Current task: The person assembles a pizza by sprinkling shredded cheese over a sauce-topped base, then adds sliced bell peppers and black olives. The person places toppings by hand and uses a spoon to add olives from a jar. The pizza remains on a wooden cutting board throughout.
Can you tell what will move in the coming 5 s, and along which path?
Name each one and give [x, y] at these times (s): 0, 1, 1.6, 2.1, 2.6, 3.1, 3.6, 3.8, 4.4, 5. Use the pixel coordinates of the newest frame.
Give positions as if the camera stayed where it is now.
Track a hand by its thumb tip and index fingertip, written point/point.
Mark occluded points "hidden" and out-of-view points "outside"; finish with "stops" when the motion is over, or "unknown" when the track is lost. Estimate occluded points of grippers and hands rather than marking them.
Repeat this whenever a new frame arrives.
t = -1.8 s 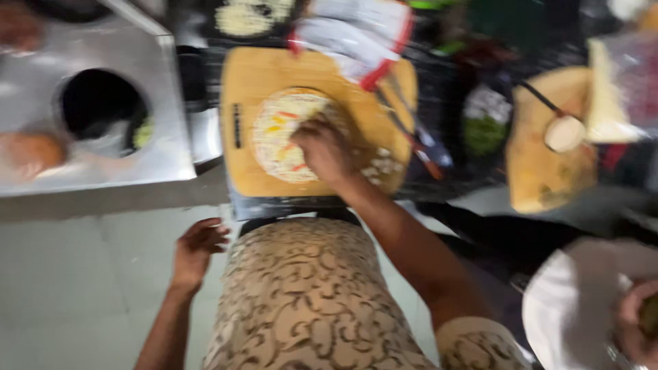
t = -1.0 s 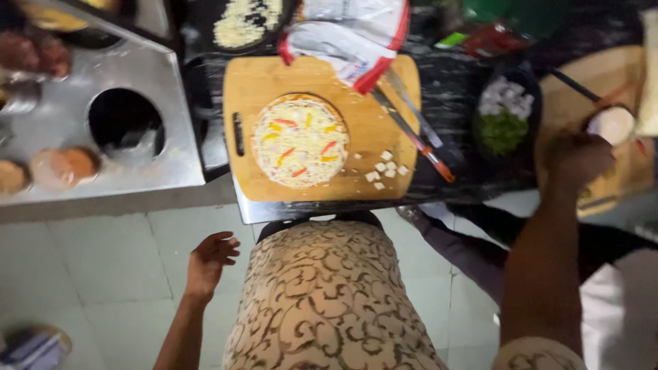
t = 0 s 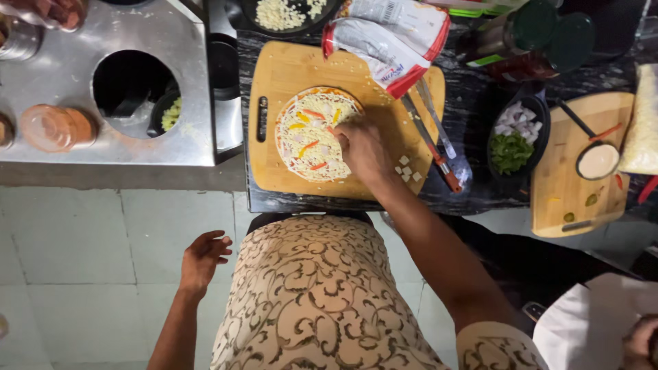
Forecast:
long red bell pepper strip: [607, 132] [607, 132] [607, 132] [607, 132] [607, 132] hidden hidden hidden hidden [288, 214]
left hand: [224, 240]/[223, 233] [227, 242]/[228, 232] [229, 241]/[227, 234] [212, 245]/[211, 238] [224, 234]/[224, 228] [233, 226]/[233, 220] [229, 241]/[228, 233] [232, 249]/[233, 238] [299, 218]/[305, 203] [292, 230]/[291, 218]
right hand: [336, 134]/[334, 130] [503, 206]/[515, 196] [464, 191]/[464, 186] [301, 133]/[300, 94] [433, 150]/[440, 151] [602, 112]/[623, 115] [607, 110]/[625, 119] [591, 100]/[613, 107] [310, 213]/[311, 201] [296, 229]/[292, 212]

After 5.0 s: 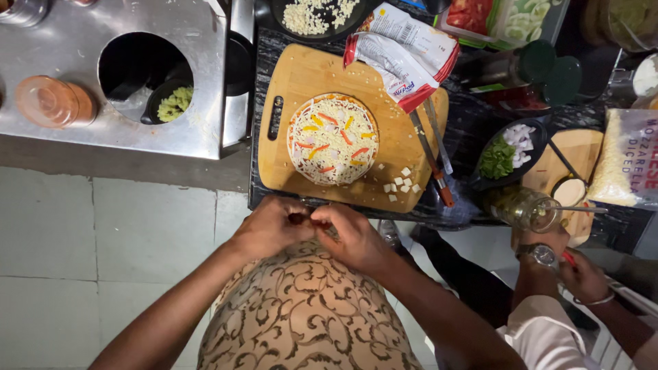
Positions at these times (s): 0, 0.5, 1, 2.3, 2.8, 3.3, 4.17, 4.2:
long red bell pepper strip: [307, 217] [295, 211] [299, 208] [269, 200] [310, 205] [400, 193] [587, 168] [587, 168]
left hand: [310, 233]/[308, 222] [291, 222]/[289, 229] [289, 217]/[291, 226] [256, 204]/[266, 196] [306, 209]/[313, 193] [375, 215]/[380, 173] [304, 209]/[303, 185] [307, 209]/[305, 185]
right hand: [316, 232]/[316, 216] [323, 201]/[323, 186] [300, 214]/[296, 205] [360, 130]/[370, 113] [346, 207]/[349, 182] [652, 187]/[650, 180] [596, 235]/[609, 234] [594, 234]/[607, 231]

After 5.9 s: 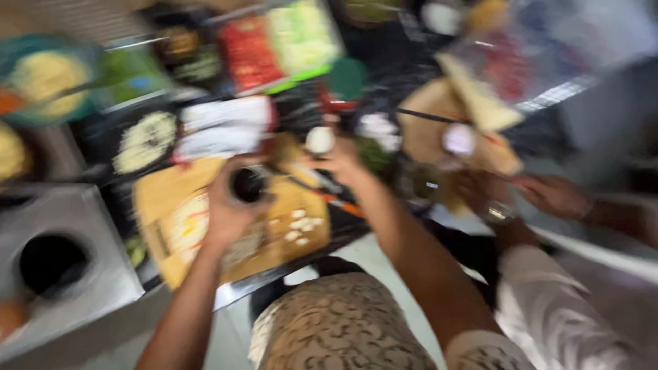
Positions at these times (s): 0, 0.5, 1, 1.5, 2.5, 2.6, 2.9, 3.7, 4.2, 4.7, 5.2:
glass olive jar: [247, 183] [245, 199] [242, 190] [219, 190] [242, 195] [244, 195] [246, 190] [252, 188] [237, 192] [250, 189] [259, 183]
green jar lid with white inside: [321, 140] [307, 123] stops
metal spoon: hidden hidden hidden hidden hidden hidden [278, 190] [297, 195] [290, 195] [289, 189] [287, 185]
left hand: [275, 196]/[258, 164] [258, 208]/[246, 173] [267, 203]/[259, 183] [243, 200]/[233, 177] [249, 207]/[252, 177] [249, 207]/[248, 176] [245, 208]/[239, 172] [249, 209]/[248, 169] [244, 205]/[240, 171] [257, 203]/[255, 166] [259, 193]/[258, 156]
right hand: [324, 125]/[311, 132] [316, 166]/[315, 161] [258, 215]/[254, 207] [265, 213]/[258, 193] [269, 214]/[260, 206] [271, 208]/[259, 199] [285, 192]/[287, 185] [337, 202]/[332, 195] [311, 219]/[306, 207] [289, 208]/[279, 194] [305, 204]/[291, 180]

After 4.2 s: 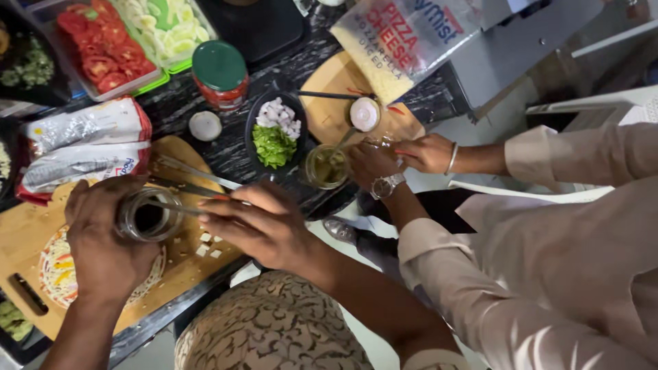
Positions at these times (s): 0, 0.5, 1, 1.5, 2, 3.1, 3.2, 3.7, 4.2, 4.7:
glass olive jar: [146, 214] [165, 207] [170, 198] [158, 199] [149, 195] [184, 170] [182, 162] [180, 119] [187, 82] [186, 89]
metal spoon: [183, 209] [190, 201] [196, 196] [194, 214] [196, 217] [220, 178] [221, 168] [238, 123] [254, 99] [252, 110]
black olive slice: hidden hidden hidden hidden hidden hidden hidden [188, 120] [210, 89] [209, 99]
left hand: [157, 226]/[138, 191] [177, 220]/[158, 183] [172, 210]/[154, 171] [191, 197]/[146, 169] [178, 183]/[130, 164] [201, 172]/[167, 143] [204, 168]/[171, 137] [210, 133]/[174, 99] [214, 100]/[175, 64] [218, 107]/[161, 73]
right hand: [217, 229]/[203, 218] [203, 220]/[187, 208] [223, 211]/[198, 189] [223, 236]/[203, 210] [225, 234]/[217, 218] [263, 175]/[259, 171] [266, 167]/[262, 163] [277, 127]/[272, 123] [299, 110]/[298, 105] [297, 119]/[296, 113]

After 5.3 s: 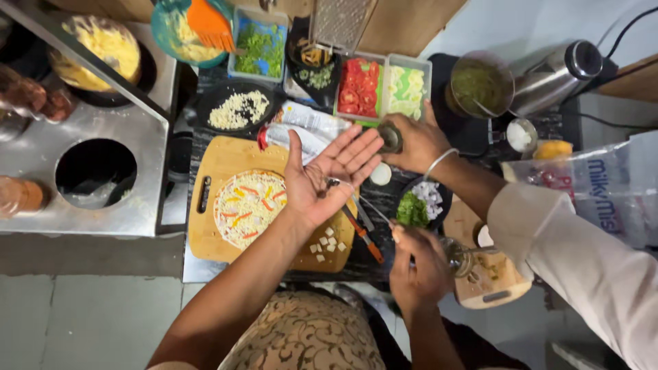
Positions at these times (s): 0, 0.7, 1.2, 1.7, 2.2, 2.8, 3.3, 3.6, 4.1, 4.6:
metal spoon: [368, 205] [387, 207] [527, 322] hidden hidden hidden hidden hidden hidden hidden
black olive slice: hidden hidden hidden hidden hidden [206, 260] [296, 227] [295, 222] stops
black olive slice: hidden hidden hidden hidden hidden [233, 266] [168, 268] [175, 274] [220, 267] hidden
black olive slice: [323, 192] [300, 210] [249, 233] [264, 255] [236, 269] [188, 265] [136, 269] [137, 276] [174, 270] [184, 271]
left hand: [287, 131]/[360, 128] [254, 147]/[334, 138] [214, 177]/[286, 172] [231, 192]/[305, 190] [194, 206]/[272, 196] [159, 205]/[232, 200] [96, 223]/[163, 202] [93, 229]/[162, 203] [124, 221]/[203, 198] [132, 225]/[213, 207]
right hand: [402, 234]/[401, 230] [417, 249]/[422, 243] outside/[529, 368] outside [241, 282]/[242, 268] [213, 267]/[215, 258] [300, 231]/[305, 227] [304, 217]/[311, 214] [180, 270]/[179, 255] [187, 271]/[181, 259]

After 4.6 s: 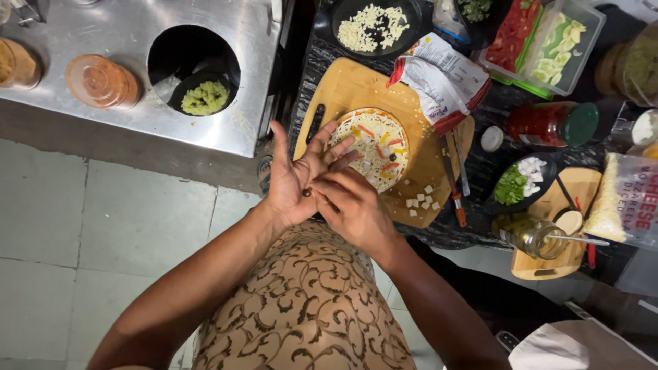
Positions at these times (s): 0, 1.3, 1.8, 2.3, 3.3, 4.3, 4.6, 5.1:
black olive slice: [306, 192] [300, 191] [376, 176] [361, 169] stops
left hand: [266, 129]/[339, 124] [260, 126]/[332, 118] [208, 142]/[271, 142] [183, 153]/[239, 152] [301, 174]/[293, 176] [275, 225]/[261, 225] [255, 231]/[244, 227] [239, 228]/[226, 224]
right hand: [319, 196]/[316, 182] [306, 198]/[304, 186] [374, 177]/[378, 176] [381, 169]/[385, 169] [443, 247]/[446, 245] [452, 202]/[456, 199] [437, 175]/[444, 175] [399, 172]/[403, 164]

